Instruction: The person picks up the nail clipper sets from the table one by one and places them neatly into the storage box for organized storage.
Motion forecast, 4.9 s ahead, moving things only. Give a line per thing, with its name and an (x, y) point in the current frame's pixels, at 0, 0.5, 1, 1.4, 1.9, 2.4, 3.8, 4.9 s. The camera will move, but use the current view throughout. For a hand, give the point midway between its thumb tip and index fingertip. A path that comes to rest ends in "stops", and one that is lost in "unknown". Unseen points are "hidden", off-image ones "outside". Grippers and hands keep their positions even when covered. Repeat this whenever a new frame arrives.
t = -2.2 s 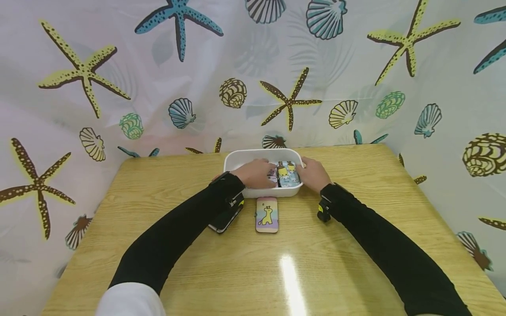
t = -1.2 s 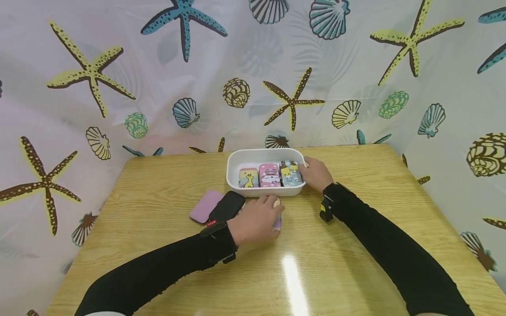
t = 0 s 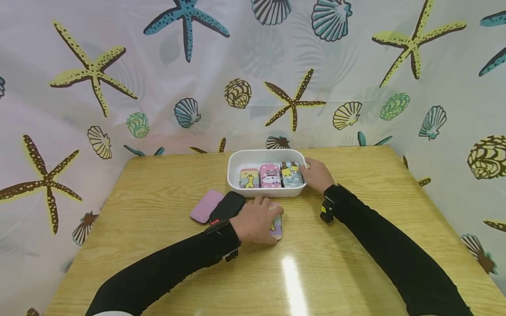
pastel giraffe nail clipper case: (274, 222) (274, 225) (271, 199) (259, 175) (252, 170) (254, 177) (253, 177) (249, 178)
left hand: (280, 223) (281, 224) (280, 199) (266, 175) (259, 168) (258, 174) (259, 177) (250, 183)

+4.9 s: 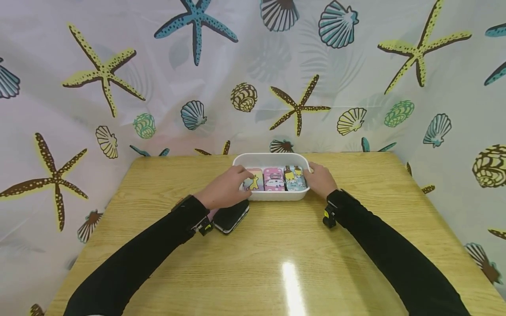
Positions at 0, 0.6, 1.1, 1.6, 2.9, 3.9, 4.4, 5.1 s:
black nail clipper case: (231, 215) (237, 211) (237, 210) (237, 212) (250, 214) (279, 176) (290, 174) (298, 175)
left hand: (254, 185) (245, 207) (245, 212) (245, 214) (261, 212) (286, 176) (294, 177) (299, 178)

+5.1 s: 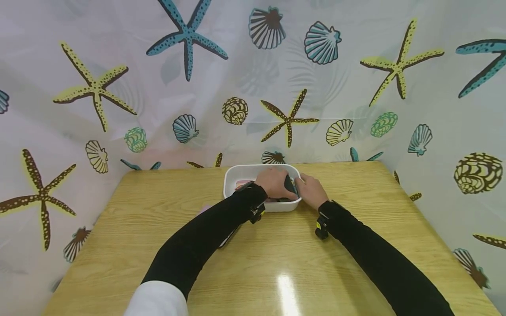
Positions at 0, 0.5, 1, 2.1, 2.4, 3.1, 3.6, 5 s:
left hand: (291, 187) (293, 186) (294, 186) (272, 189) (263, 196) (246, 230) (235, 230) (245, 231)

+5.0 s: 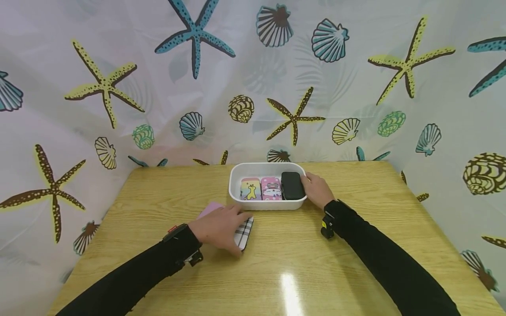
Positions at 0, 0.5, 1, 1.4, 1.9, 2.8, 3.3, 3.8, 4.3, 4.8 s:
white plaid nail clipper case: (242, 233) (252, 221) (263, 194) (268, 184) (270, 180) (276, 184) (276, 184) (276, 185) (276, 184) (272, 186)
left hand: (250, 229) (262, 218) (269, 193) (272, 184) (273, 180) (279, 185) (281, 184) (281, 184) (281, 183) (258, 185)

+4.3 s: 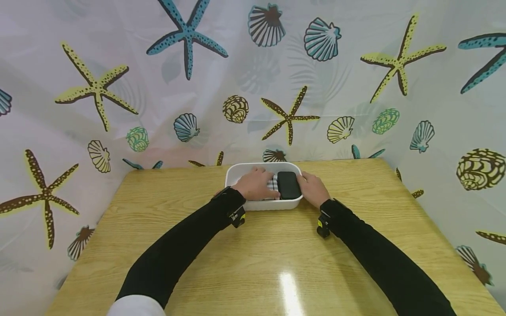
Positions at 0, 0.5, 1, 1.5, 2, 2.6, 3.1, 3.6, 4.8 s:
plain pink nail clipper case: (206, 218) (206, 218) (206, 218) (210, 220) (209, 221) (210, 220) (221, 213) (235, 192) (249, 187)
left hand: (277, 183) (254, 186) (228, 203) (220, 221) (217, 221) (223, 218) (233, 210) (246, 188) (254, 186)

